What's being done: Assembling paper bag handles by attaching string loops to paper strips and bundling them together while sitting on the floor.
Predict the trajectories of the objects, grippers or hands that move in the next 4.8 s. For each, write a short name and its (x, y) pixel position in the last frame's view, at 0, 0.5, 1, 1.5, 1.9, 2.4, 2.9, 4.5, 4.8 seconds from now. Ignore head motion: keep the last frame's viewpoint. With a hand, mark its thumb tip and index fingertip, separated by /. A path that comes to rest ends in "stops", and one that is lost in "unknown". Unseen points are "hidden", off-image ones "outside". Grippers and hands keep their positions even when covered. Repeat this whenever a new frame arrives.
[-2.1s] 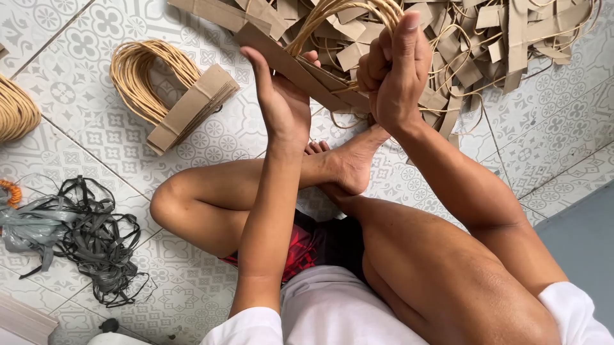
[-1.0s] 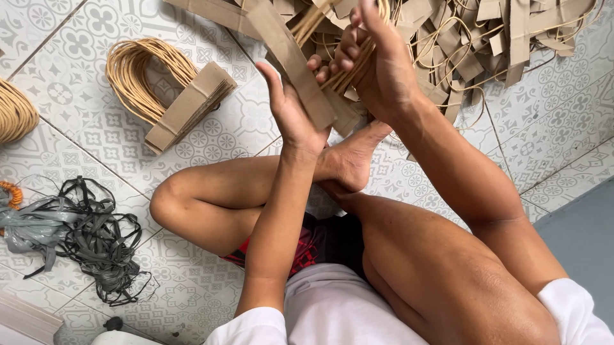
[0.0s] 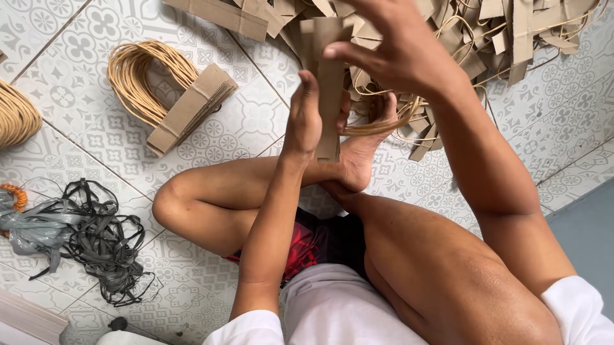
bunch of paper bag handles: (341, 91) (357, 120) (358, 118) (334, 110) (306, 86) (314, 75) (299, 57) (299, 94) (304, 93)
left hand: (301, 75)/(346, 91) (347, 99)/(350, 122) (352, 120)/(354, 124) (329, 102)/(330, 114) (279, 92)/(297, 89) (284, 83)/(294, 71) (314, 101)/(327, 83) (281, 77)/(300, 74) (287, 77)/(308, 73)
right hand: (321, 51)/(319, 4) (298, 70)/(341, 80) (299, 99)/(343, 90) (326, 47)/(319, 44) (355, 35)/(353, 58) (355, 9)/(346, 42) (319, 34)/(313, 55) unknown

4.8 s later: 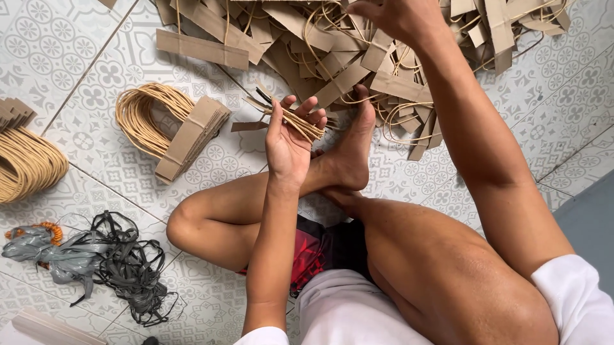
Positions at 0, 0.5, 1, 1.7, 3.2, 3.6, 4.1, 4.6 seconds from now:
bunch of paper bag handles: (291, 117) (286, 122) (284, 118) (279, 117) (242, 152) (233, 163) (221, 149) (215, 148)
single paper bag handle: (201, 49) (201, 49) (201, 49) (201, 49) (201, 49) (197, 69) (222, 137) (219, 132)
left hand: (273, 105)/(292, 99) (271, 109)/(291, 104) (266, 105)/(287, 98) (265, 104)/(286, 98) (241, 147)/(252, 140) (209, 168)/(234, 141) (193, 153)/(220, 119) (207, 155)/(218, 136)

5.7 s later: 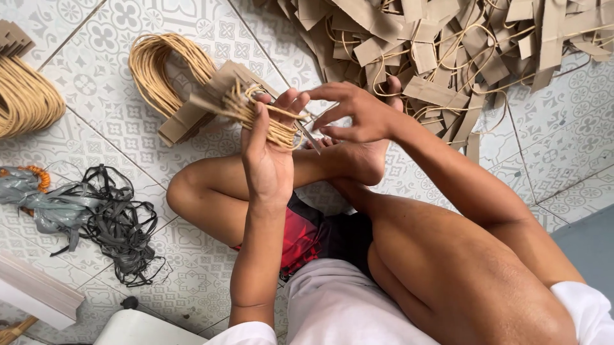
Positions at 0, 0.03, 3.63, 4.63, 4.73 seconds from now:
bunch of paper bag handles: (257, 113) (256, 112) (310, 101) (267, 104) (281, 120)
left hand: (258, 109)/(268, 95) (257, 109)/(267, 96) (312, 91)/(326, 69) (303, 140)/(307, 147) (316, 164)/(325, 178)
right hand: (321, 123)/(309, 122) (327, 118)/(314, 121) outside (336, 142)/(337, 99) (323, 153)/(289, 104)

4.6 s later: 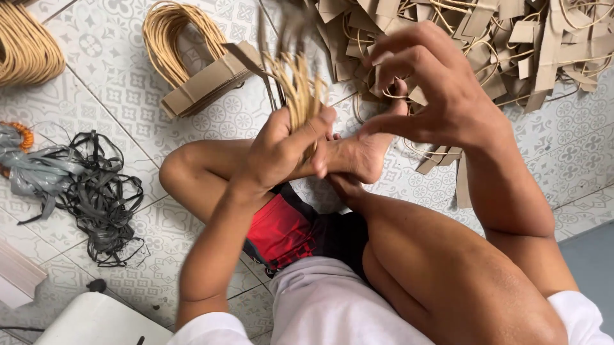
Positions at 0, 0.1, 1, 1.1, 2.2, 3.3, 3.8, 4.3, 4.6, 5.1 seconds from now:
bunch of paper bag handles: (297, 86) (313, 102) (308, 143) (307, 151) (316, 139) (186, 82) (192, 80) (183, 87) (188, 90) (189, 96)
stack of paper bag handles: (197, 59) (197, 59) (197, 59) (197, 59) (197, 59) hidden hidden hidden (188, 94) (188, 100)
left hand: (328, 126)/(328, 136) (342, 149)/(344, 166) (305, 151)/(296, 174) (298, 155)/(303, 181) (300, 153)/(284, 86) (153, 85)/(116, 43) (171, 83)/(132, 45) (175, 71)/(134, 48) (221, 143)/(167, 96) (195, 141)/(170, 106)
right hand: (356, 135)/(369, 90) (341, 144)/(322, 88) (330, 164)/(321, 136) (327, 149)/(332, 151) (339, 135)/(332, 113) (153, 41)/(153, 32) (170, 49)/(144, 23) (224, 130)/(180, 70) (244, 115)/(189, 76) (240, 103)/(193, 82)

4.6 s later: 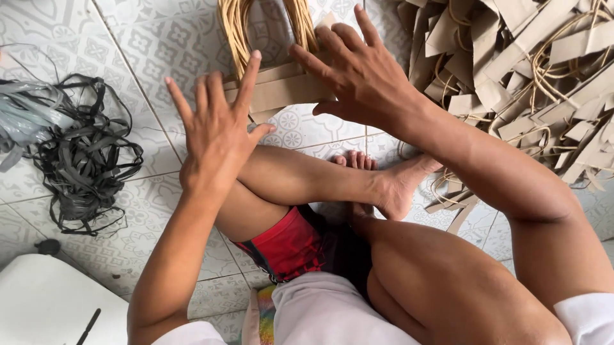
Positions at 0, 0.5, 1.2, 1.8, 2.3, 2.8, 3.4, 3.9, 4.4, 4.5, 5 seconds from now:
bunch of paper bag handles: (276, 58) (274, 67) (280, 68) (274, 73) (275, 76) (280, 74) (279, 76) (337, 114) stops
stack of paper bag handles: (276, 63) (274, 75) (279, 76) (273, 80) (275, 82) (280, 80) (279, 80) (333, 112) stops
left hand: (275, 130)/(255, 55) (249, 116)/(256, 70) (243, 108)/(265, 70) (233, 113)/(257, 81) (245, 114)/(262, 73) (245, 92)/(264, 68) (251, 106)/(267, 67) (247, 147)/(227, 106) (287, 115)/(276, 85) (290, 131)/(279, 100) (215, 147)/(212, 142)
right hand: (319, 113)/(292, 45) (322, 99)/(290, 54) (319, 79)/(296, 54) (319, 88)/(288, 57) (323, 104)/(294, 64) (309, 75)/(292, 55) (313, 91)/(286, 50) (322, 125)/(305, 62) (338, 91)/(336, 53) (330, 91)/(328, 58) (283, 118)/(282, 97)

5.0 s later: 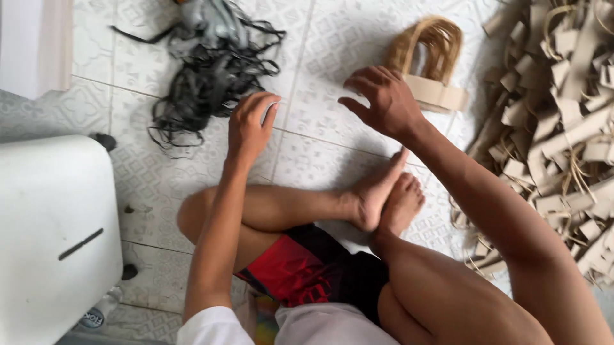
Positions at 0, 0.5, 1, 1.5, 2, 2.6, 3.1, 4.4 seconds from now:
black plastic strap: hidden hidden hidden (313, 86) (294, 91) (291, 123) (340, 75) (270, 122)
tangle of black plastic straps: (211, 81) (211, 81) (211, 81) (211, 81) (211, 81) (211, 81) (211, 81) (149, 103)
left hand: (276, 106)/(276, 100) (217, 102)/(215, 95) (273, 133)/(275, 130) unknown
right hand: (342, 102)/(347, 87) (300, 107)/(297, 99) (292, 130)/(286, 119) (316, 104)/(318, 91) (292, 101)/(297, 98) (309, 146)/(310, 137) (328, 90)/(328, 82) (346, 192)/(339, 182)

